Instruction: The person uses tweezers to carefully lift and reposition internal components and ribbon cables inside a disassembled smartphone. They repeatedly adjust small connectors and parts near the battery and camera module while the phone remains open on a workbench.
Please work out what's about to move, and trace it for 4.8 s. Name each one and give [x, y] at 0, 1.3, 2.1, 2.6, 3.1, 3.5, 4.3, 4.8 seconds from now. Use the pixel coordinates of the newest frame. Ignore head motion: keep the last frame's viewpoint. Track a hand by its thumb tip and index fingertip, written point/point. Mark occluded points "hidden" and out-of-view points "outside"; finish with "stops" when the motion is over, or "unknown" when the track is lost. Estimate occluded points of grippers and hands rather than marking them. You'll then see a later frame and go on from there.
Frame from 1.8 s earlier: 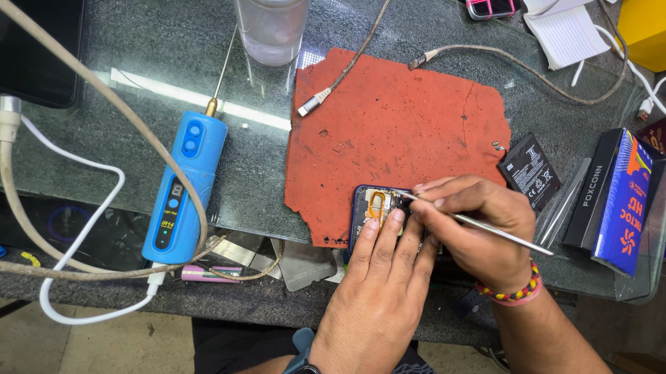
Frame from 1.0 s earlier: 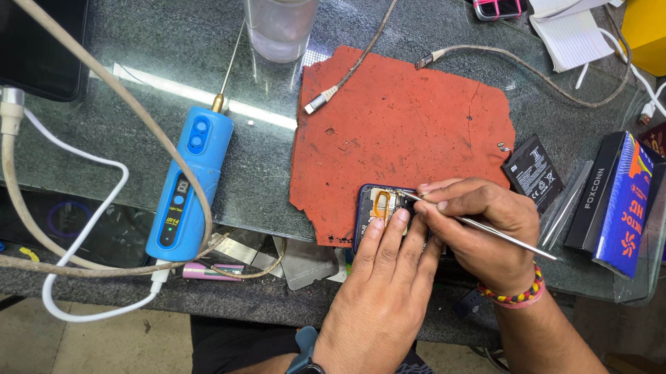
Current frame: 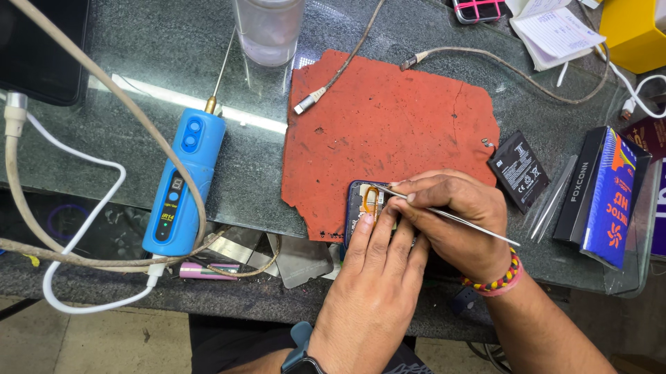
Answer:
metal tweezers: [445, 214] [446, 216] [439, 200] [436, 198] [442, 202] [442, 199] [427, 201] [427, 211]
opened smartphone: [373, 206] [372, 207] [368, 205] [367, 206] [369, 205] [369, 204] [362, 205] [359, 206]
right hand: [397, 205]/[412, 202] [399, 202]/[414, 202] [387, 199]/[400, 195] [388, 196]/[400, 193] [392, 195]/[404, 197] [394, 194]/[409, 193] [381, 201]/[393, 197] [378, 212]/[390, 210]

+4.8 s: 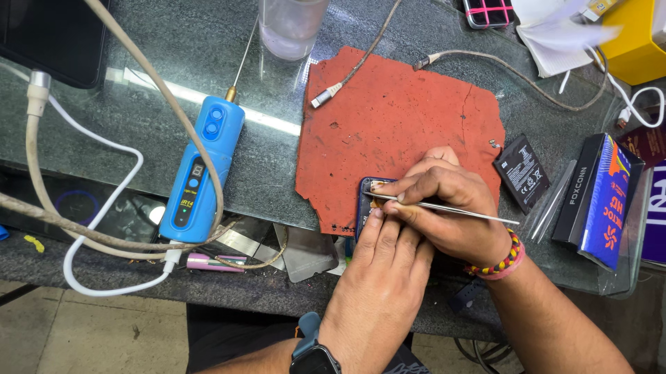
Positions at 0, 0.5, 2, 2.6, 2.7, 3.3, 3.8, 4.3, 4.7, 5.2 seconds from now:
metal tweezers: [441, 208] [437, 209] [441, 205] [441, 209] [441, 211] [444, 206] [439, 219] [439, 224] [463, 225] [490, 312]
opened smartphone: [371, 203] [371, 200] [373, 200] [373, 199] [373, 199] [375, 199] [372, 198] [374, 199] [387, 206] [439, 228]
left hand: [418, 276]/[425, 226] [421, 274]/[422, 221] [419, 276]/[426, 220] [419, 276]/[424, 226] [418, 277]/[421, 229] [418, 275]/[425, 226] [417, 277]/[420, 230] [416, 278]/[416, 233] [425, 285]/[433, 235] [399, 315]/[398, 297]
right hand: [392, 208]/[404, 206] [389, 202]/[402, 198] [390, 197]/[408, 195] [391, 198]/[408, 197] [390, 199]/[407, 196] [397, 192]/[412, 195] [389, 207]/[406, 203] [390, 201]/[407, 201] [407, 197]/[431, 203] [433, 316]/[448, 301]

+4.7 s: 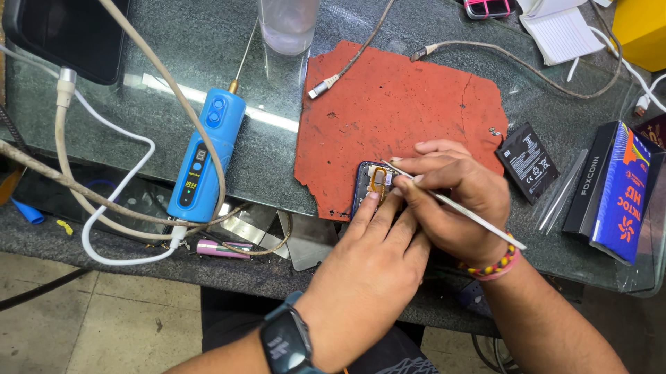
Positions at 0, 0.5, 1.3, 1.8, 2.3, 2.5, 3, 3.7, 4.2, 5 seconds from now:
metal tweezers: [454, 205] [483, 291] [466, 250] [471, 243] [540, 244] [541, 238] [529, 242] [529, 230] [518, 220] [530, 230]
opened smartphone: [381, 188] [426, 204] [427, 201] [426, 198] [438, 193] [435, 195] [432, 195] [426, 197] [430, 200] [425, 203]
left hand: [418, 265]/[426, 216] [387, 288]/[384, 270] [376, 172]/[359, 179] [368, 172]/[368, 162] [416, 196]/[387, 176] [429, 249]/[434, 179] [419, 235]/[422, 187] [418, 235]/[421, 186] [419, 239]/[422, 191] [276, 194]/[256, 142]
right hand: [400, 180]/[422, 183] [426, 295]/[441, 280] [425, 229]/[442, 225] [432, 224]/[447, 218] [503, 216]/[520, 219] [500, 206]/[515, 214] [492, 207]/[508, 213] [490, 202]/[503, 204] [479, 202]/[489, 200] [491, 199]/[505, 201]

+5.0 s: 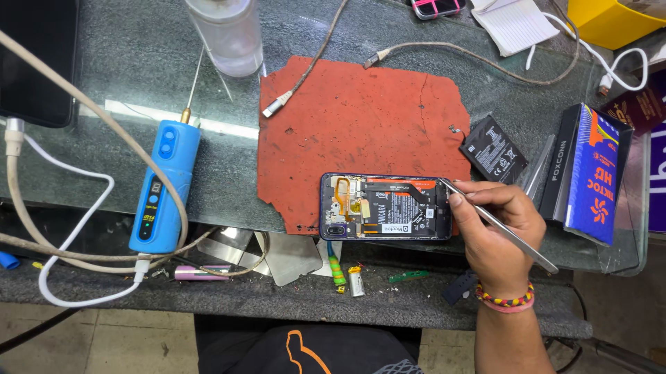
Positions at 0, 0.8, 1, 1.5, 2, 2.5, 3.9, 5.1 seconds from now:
metal tweezers: [498, 225] [503, 226] [504, 229] [525, 297] [501, 296] [499, 288] [475, 283] [478, 279]
left hand: [204, 231]/[175, 183] [247, 233]/[231, 199] [258, 240]/[242, 205] [345, 280]/[334, 237] [430, 242]/[439, 200] [429, 237]/[429, 196] [425, 234]/[427, 192] [431, 242]/[433, 198]
right hand: [456, 196]/[470, 198] [461, 198]/[475, 198] [464, 201]/[478, 201] [482, 262]/[501, 266] [463, 259]/[482, 266] [460, 245]/[476, 260] [449, 237]/[463, 259] [458, 235]/[468, 249]

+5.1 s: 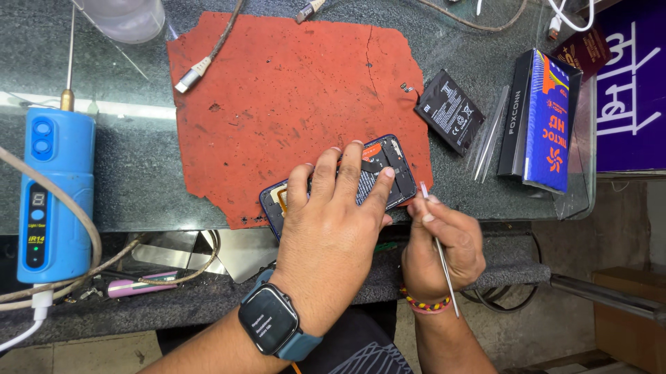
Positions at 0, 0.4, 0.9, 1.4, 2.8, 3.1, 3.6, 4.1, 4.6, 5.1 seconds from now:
metal tweezers: [439, 249] [474, 253] [452, 241] [446, 240] [435, 235] [438, 217] [430, 200] [437, 189] [432, 194] [432, 193]
right hand: [417, 205]/[427, 219] [443, 211]/[462, 224] [418, 203]/[434, 217] [414, 204]/[432, 219] [410, 200]/[423, 214] [408, 181]/[424, 194] [398, 165]/[412, 173] [398, 163]/[414, 167] [394, 162]/[410, 170] [396, 158]/[410, 168]

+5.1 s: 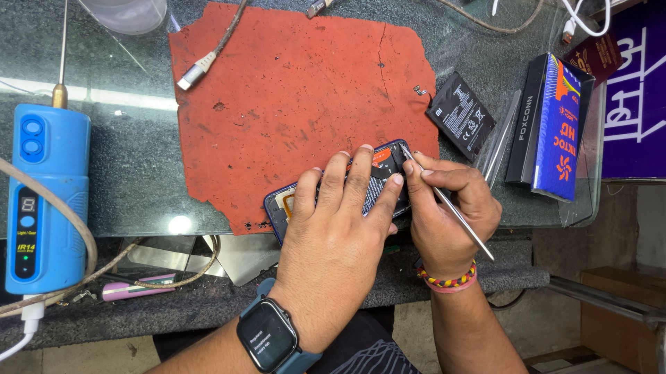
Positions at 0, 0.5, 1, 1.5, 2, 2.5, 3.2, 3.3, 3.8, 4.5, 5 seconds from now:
left hand: [392, 228]/[391, 178] [390, 226]/[390, 177] [388, 222]/[389, 174] [390, 225]/[391, 175] [388, 224]/[389, 174] [389, 224]/[389, 174] [385, 222]/[388, 174] [381, 221]/[388, 174] [379, 220]/[389, 172] [389, 222]/[389, 174] [389, 222]/[390, 172]

